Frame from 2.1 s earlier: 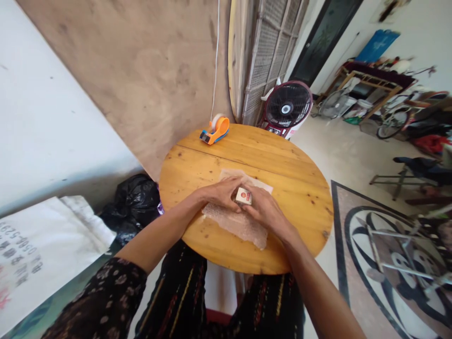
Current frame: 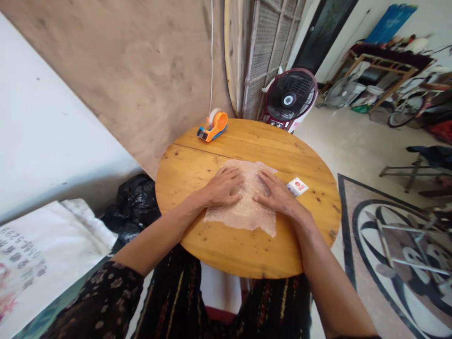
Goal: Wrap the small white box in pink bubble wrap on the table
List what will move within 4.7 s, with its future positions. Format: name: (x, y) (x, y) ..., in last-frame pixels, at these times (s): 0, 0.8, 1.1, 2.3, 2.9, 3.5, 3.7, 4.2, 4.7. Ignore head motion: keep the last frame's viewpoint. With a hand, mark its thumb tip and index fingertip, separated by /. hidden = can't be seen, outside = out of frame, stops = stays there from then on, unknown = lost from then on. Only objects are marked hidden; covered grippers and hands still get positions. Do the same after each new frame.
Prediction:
pink bubble wrap sheet: (245, 201) (242, 207) (245, 199) (243, 198) (241, 199) (245, 190) (246, 194) (244, 201) (248, 195)
left hand: (240, 197)/(245, 181) (238, 201)/(243, 175) (238, 203)/(242, 180) (242, 186)/(237, 167) (236, 188)/(232, 167) (254, 218)/(255, 218) (254, 241)/(259, 239) (231, 222)/(237, 223) (241, 204)/(246, 200)
right hand: (254, 198)/(259, 174) (243, 190)/(237, 180) (254, 178)/(255, 168) stops

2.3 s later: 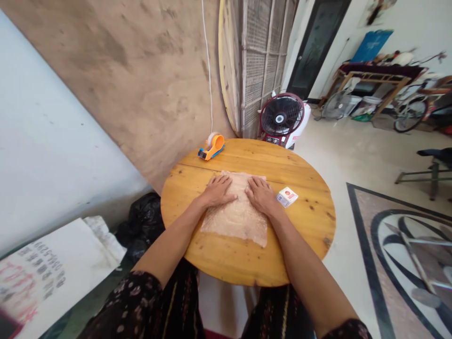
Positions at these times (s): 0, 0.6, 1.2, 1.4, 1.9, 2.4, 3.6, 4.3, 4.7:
left hand: (237, 197)/(232, 181) (231, 200)/(228, 181) (246, 226)/(247, 226) (245, 248)/(250, 246) (224, 230)/(231, 231) (233, 213)/(239, 210) (229, 223)/(227, 191) (225, 207)/(226, 196) (229, 207)/(242, 197)
right hand: (247, 189)/(249, 180) (247, 189)/(249, 180) (248, 189)/(249, 180) (248, 189)/(249, 179) (249, 189)/(249, 179) (248, 189)/(249, 179) (250, 189)/(250, 181) (257, 197)/(253, 186) (257, 197)/(254, 186)

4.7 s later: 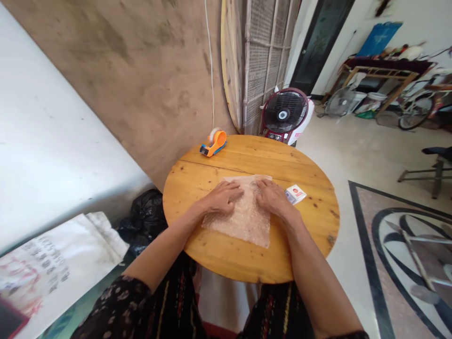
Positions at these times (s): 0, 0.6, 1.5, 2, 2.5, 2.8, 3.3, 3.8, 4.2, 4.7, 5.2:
small white box: (295, 195) (295, 195) (293, 194) (292, 193) (227, 186) (236, 197) (239, 199) (236, 199) stops
pink bubble wrap sheet: (243, 210) (243, 207) (244, 208) (244, 208) (240, 217) (238, 216) (239, 213) (237, 215) (236, 216) (233, 212) (229, 198)
left hand: (231, 204)/(244, 193) (237, 217)/(242, 192) (237, 216)/(243, 193) (237, 216)/(243, 193) (238, 215)/(245, 189) (236, 215)/(243, 189) (236, 215)/(242, 188) (235, 216)/(242, 187) (236, 215)/(242, 187) (235, 203)/(242, 192) (236, 203)/(241, 194)
right hand: (260, 193)/(256, 183) (261, 194)/(259, 183) (266, 196)/(266, 181) (291, 195)/(299, 188) (233, 193)/(235, 173) (236, 204)/(235, 191) (239, 206)/(237, 190) (241, 207)/(237, 192) (241, 207)/(237, 192) (241, 227)/(244, 209) (245, 211)/(241, 212)

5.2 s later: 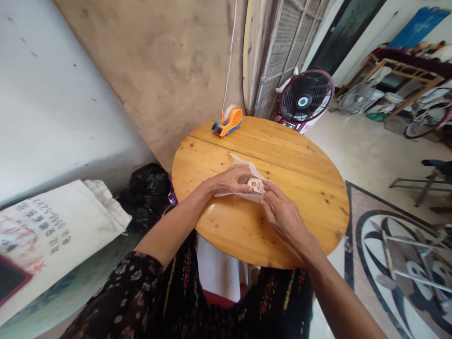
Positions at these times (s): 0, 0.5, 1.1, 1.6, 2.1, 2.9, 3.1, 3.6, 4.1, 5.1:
pink bubble wrap sheet: (247, 185) (253, 182) (251, 192) (251, 197) (254, 190) (257, 179) (257, 179) (259, 178) (258, 176) (247, 180)
left hand: (256, 191)/(260, 182) (253, 178)/(260, 182) (251, 201)/(261, 180) (250, 199)/(261, 174) unknown
right hand: (265, 200)/(259, 200) (267, 187)/(263, 190) (260, 196)/(255, 180) (261, 192)/(256, 178) (260, 211)/(257, 195) (264, 182)/(265, 184) (265, 180)/(267, 184) (268, 179)/(268, 180) (262, 184)/(259, 182) (255, 191)/(258, 185)

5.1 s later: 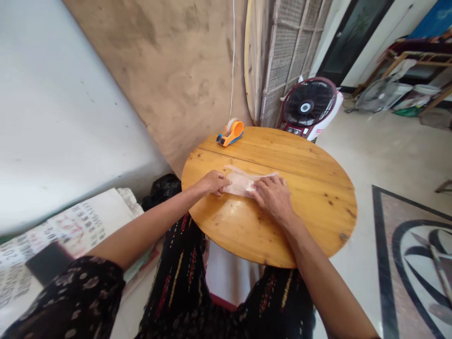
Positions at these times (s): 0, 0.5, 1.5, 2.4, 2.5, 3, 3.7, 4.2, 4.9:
pink bubble wrap sheet: (244, 183) (244, 182) (255, 177) (255, 175) (255, 175) (262, 185) stops
left hand: (232, 184)/(226, 187) (237, 186)/(235, 183) (251, 182)/(251, 184) (251, 189)/(251, 193) (252, 190)/(252, 192) (251, 192)/(257, 191) (250, 193)/(255, 193) (250, 193)/(252, 195) (256, 194)/(260, 196)
right hand: (251, 192)/(255, 187) (251, 192)/(253, 185) (251, 191)/(252, 185) (254, 193)/(256, 176) (254, 193)/(256, 176) (274, 194)/(276, 184) (270, 193)/(278, 195) (267, 190)/(272, 192) (267, 186)/(270, 190)

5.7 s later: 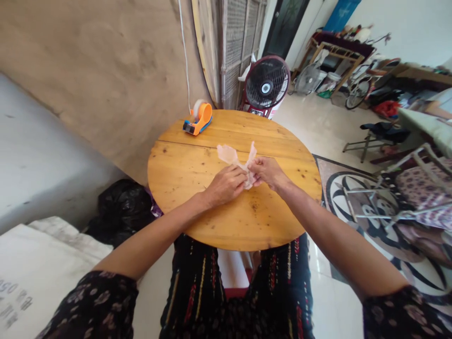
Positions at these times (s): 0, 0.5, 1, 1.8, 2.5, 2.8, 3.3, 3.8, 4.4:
pink bubble wrap sheet: (245, 169) (241, 167) (237, 164) (239, 160) (239, 161) (243, 162) (250, 164) (252, 162) (256, 160)
left hand: (244, 183)/(247, 183) (244, 181)/(248, 183) (235, 183)/(247, 177) (248, 183)/(246, 184) (245, 181)/(245, 184) (245, 181)/(245, 185) (247, 180)/(244, 186) (246, 181)/(245, 183) (249, 184)/(244, 183)

